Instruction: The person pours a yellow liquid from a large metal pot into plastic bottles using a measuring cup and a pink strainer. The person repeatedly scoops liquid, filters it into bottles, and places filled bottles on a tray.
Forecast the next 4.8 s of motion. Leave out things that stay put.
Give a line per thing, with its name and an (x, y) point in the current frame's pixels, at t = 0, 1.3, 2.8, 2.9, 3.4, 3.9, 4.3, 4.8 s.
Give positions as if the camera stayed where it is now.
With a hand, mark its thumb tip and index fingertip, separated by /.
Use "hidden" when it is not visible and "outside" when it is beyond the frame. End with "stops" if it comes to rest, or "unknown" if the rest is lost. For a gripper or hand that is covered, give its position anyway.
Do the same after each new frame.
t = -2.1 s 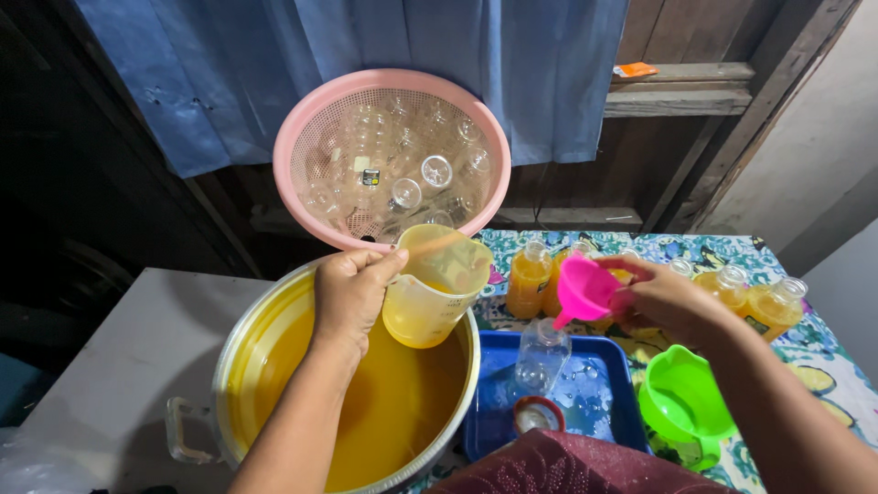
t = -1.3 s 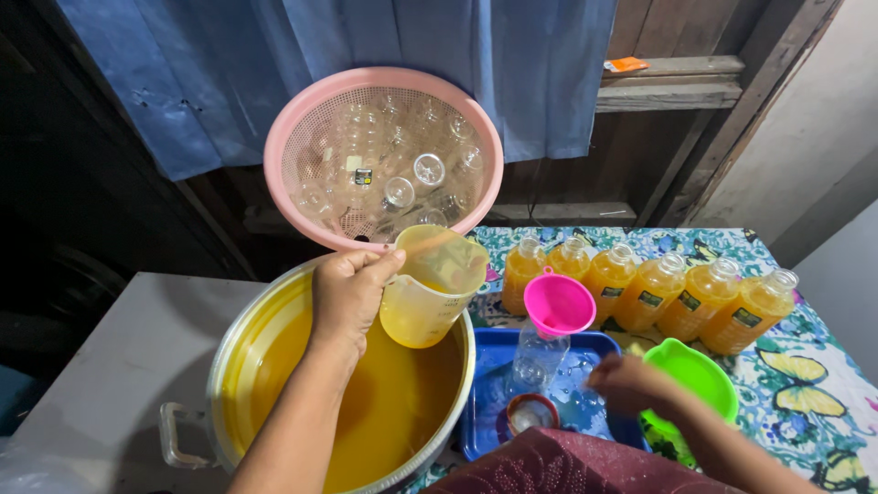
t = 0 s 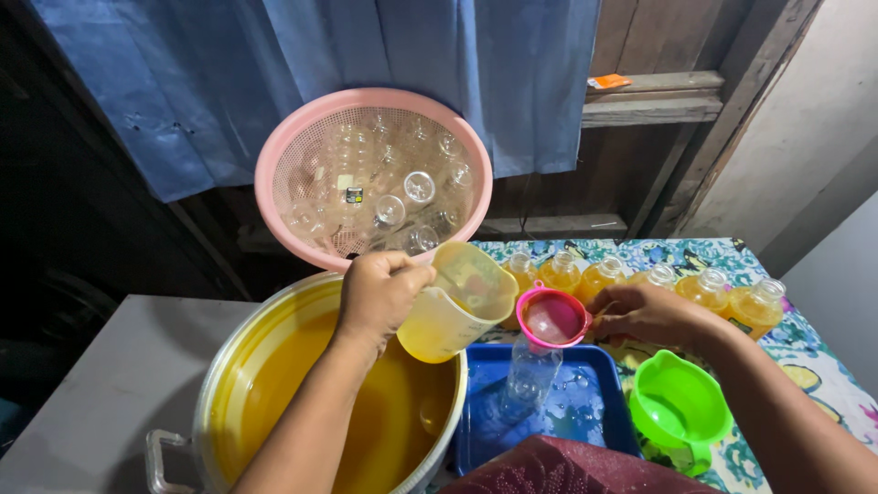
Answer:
translucent plastic measuring cup: (454, 302) (488, 297) (499, 297) (499, 296) (501, 296) (505, 295) stops
left hand: (430, 272)/(427, 287) (485, 258)/(481, 254) (498, 259)/(494, 265) (499, 259)/(495, 264) (499, 263)/(494, 266) (503, 265)/(497, 267) (515, 268)/(503, 265) (532, 279)/(510, 272)
right hand: (589, 325)/(587, 315) (616, 330)/(600, 319) stops

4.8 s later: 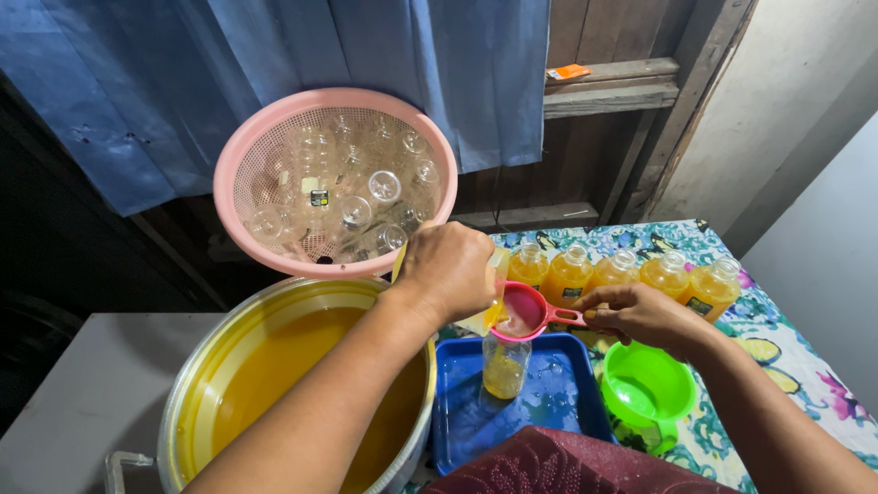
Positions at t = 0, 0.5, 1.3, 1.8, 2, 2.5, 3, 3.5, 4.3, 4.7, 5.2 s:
translucent plastic measuring cup: (477, 288) (467, 269) (448, 274) (332, 330) (286, 350) (304, 365) (351, 361) (367, 308) (434, 290) (449, 295) (454, 296)
left hand: (498, 276)/(477, 270) (492, 273)/(484, 273) (434, 252)/(425, 252) (321, 319)/(309, 328) (316, 345)/(315, 352) (341, 373)/(343, 372) (337, 334)/(329, 347) (337, 277)/(337, 283) (423, 246)/(414, 251) (442, 246)/(441, 243) (447, 254)/(448, 251)

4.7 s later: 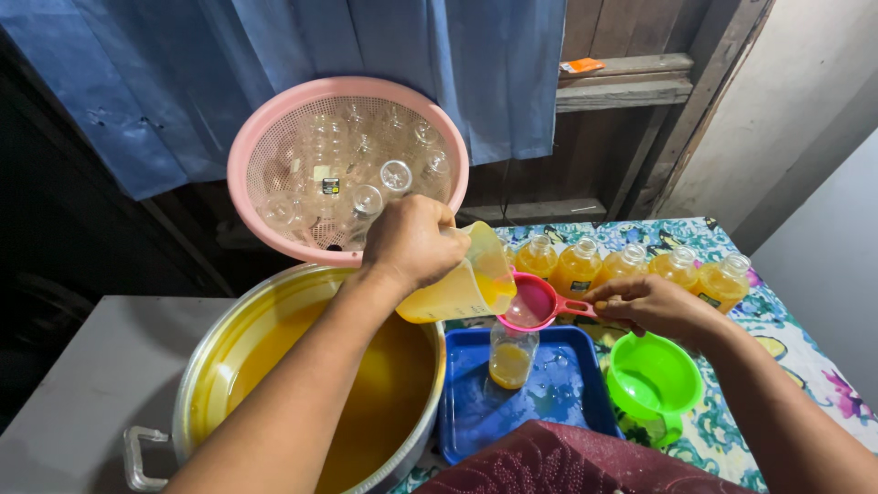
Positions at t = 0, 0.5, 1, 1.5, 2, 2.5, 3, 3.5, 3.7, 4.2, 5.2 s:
translucent plastic measuring cup: (460, 281) (464, 283) (465, 281) (467, 280) (469, 280) (470, 278) (473, 279) (476, 281) (479, 281) stops
left hand: (454, 233)/(453, 230) (459, 241)/(459, 239) (460, 241)/(462, 240) (463, 238)/(462, 237) (464, 236)/(466, 239) (467, 237)/(469, 237) (471, 239)/(471, 244) (473, 242)/(474, 244) (474, 244)/(474, 244) (482, 246)/(479, 245) (491, 251)/(485, 250)

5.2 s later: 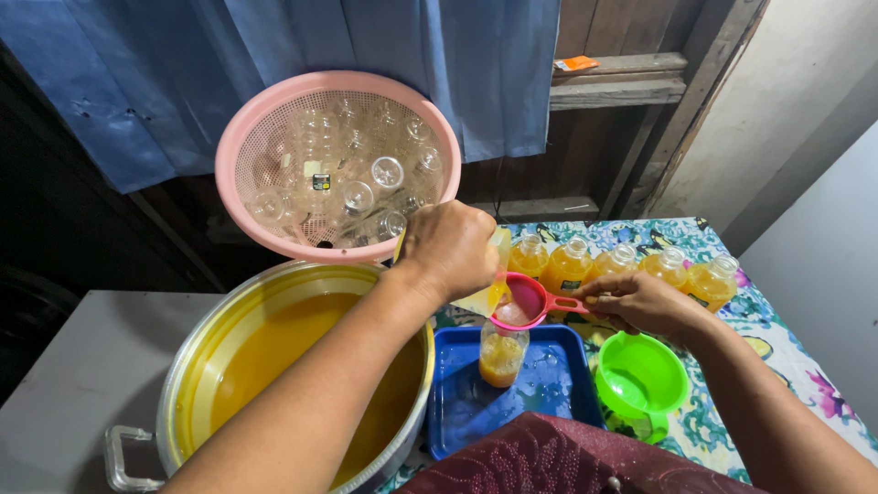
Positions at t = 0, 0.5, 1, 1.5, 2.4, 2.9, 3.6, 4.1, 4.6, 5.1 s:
translucent plastic measuring cup: (476, 277) (469, 270) (461, 256) (469, 252) (309, 333) (293, 371) (367, 359) (397, 289) (426, 281) (441, 285)
left hand: (484, 248)/(478, 247) (488, 255)/(482, 250) (494, 255)/(493, 257) (499, 256)/(490, 262) (300, 318)/(297, 322) (325, 377)/(329, 372) (342, 319)/(330, 346) (364, 246)/(363, 264) (410, 242)/(405, 256) (433, 247)/(420, 257)
right hand: (590, 305)/(576, 298) (590, 303)/(577, 299) (589, 303)/(576, 301) (591, 302)/(577, 297) (598, 302)/(582, 298) (594, 301)/(581, 297) (597, 301)/(583, 298) (608, 293)/(601, 286) (616, 290)/(607, 293) (613, 291)/(607, 295)

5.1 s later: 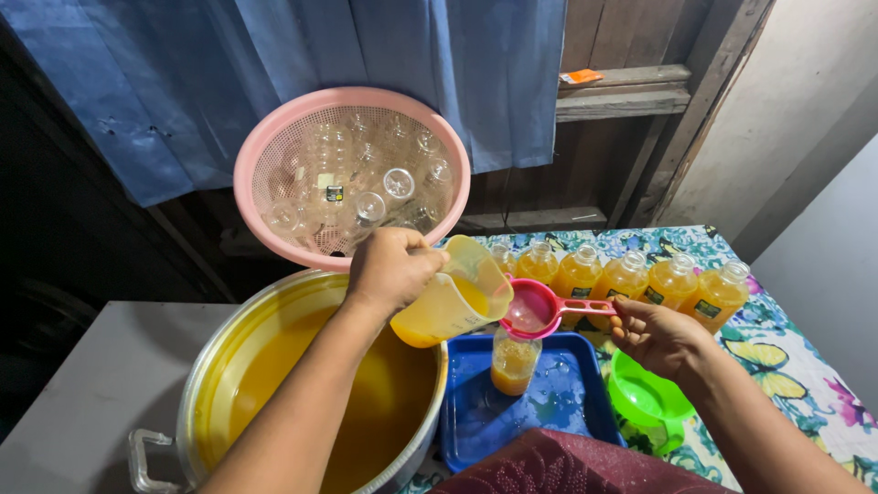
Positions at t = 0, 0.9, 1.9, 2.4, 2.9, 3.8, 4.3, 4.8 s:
translucent plastic measuring cup: (451, 294) (470, 295) (471, 294) (473, 293) (474, 291) (479, 290) stops
left hand: (443, 256)/(431, 266) (466, 252)/(459, 250) (467, 251)/(460, 247) (467, 250)/(464, 249) (469, 249)/(467, 249) (473, 251)/(470, 253) stops

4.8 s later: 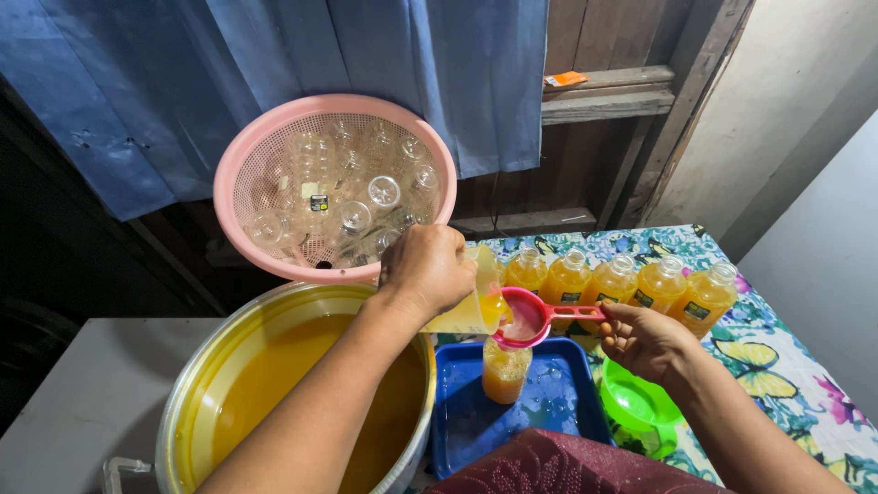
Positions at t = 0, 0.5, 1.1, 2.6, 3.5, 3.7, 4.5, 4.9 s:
left hand: (463, 260)/(460, 263) (464, 259)/(462, 262) (470, 259)/(469, 261) (484, 261)/(479, 259) (480, 261)/(474, 261) (478, 261)/(475, 261) (483, 263)/(477, 264) (486, 265)/(480, 264)

